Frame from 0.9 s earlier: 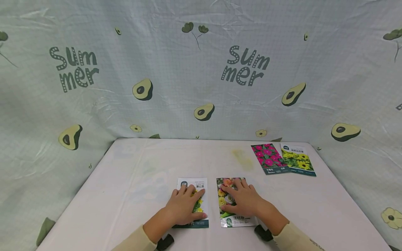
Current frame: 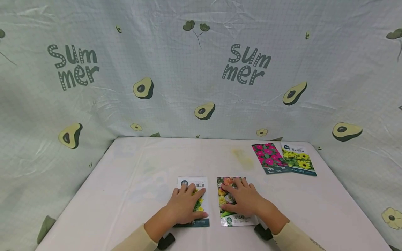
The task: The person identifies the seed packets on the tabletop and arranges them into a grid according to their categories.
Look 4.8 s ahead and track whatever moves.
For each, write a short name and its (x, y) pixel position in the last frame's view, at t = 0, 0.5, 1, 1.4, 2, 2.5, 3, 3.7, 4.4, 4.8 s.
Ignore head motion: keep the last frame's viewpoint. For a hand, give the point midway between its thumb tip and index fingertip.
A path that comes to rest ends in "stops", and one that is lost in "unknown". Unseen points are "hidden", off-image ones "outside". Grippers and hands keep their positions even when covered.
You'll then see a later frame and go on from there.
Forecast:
right hand: (218, 197) (218, 197) (218, 197) (218, 196) (220, 193) (222, 191) (238, 174) (257, 157) (260, 156) (259, 154)

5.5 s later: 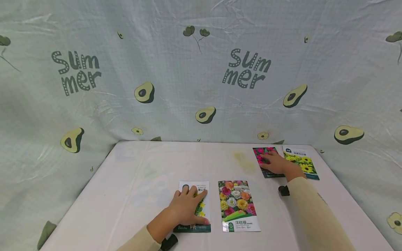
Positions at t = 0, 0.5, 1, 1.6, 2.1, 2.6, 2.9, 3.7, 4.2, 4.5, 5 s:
pink flower seed packet: (269, 162) (266, 164) (263, 166) (260, 166) (258, 166) (255, 166) (254, 165) (249, 165) (245, 165) (244, 165) (241, 164)
right hand: (257, 161) (255, 162) (251, 164) (248, 163) (247, 163) unknown

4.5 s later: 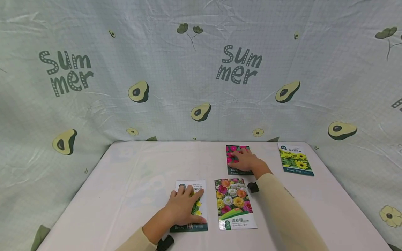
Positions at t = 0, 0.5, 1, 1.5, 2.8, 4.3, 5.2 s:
pink flower seed packet: (240, 160) (237, 160) (234, 160) hidden (224, 159) (219, 159) (218, 159)

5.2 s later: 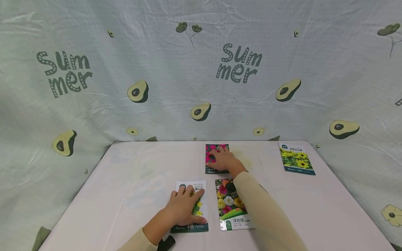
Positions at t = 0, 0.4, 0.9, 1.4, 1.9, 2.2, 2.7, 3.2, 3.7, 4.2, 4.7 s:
pink flower seed packet: (218, 159) (216, 159) (211, 159) (208, 159) (205, 159) (203, 160) (201, 159) (199, 159) (196, 158) stops
right hand: (206, 158) (204, 159) (200, 159) (196, 159) (193, 160) (193, 160) (190, 159) (188, 159) (186, 159) stops

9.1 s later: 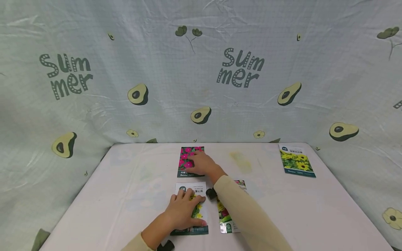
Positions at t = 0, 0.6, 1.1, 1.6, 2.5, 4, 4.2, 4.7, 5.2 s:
right hand: (184, 164) (182, 164) (183, 165) (182, 164) (192, 154) (250, 157) (259, 156) (275, 157) (283, 160)

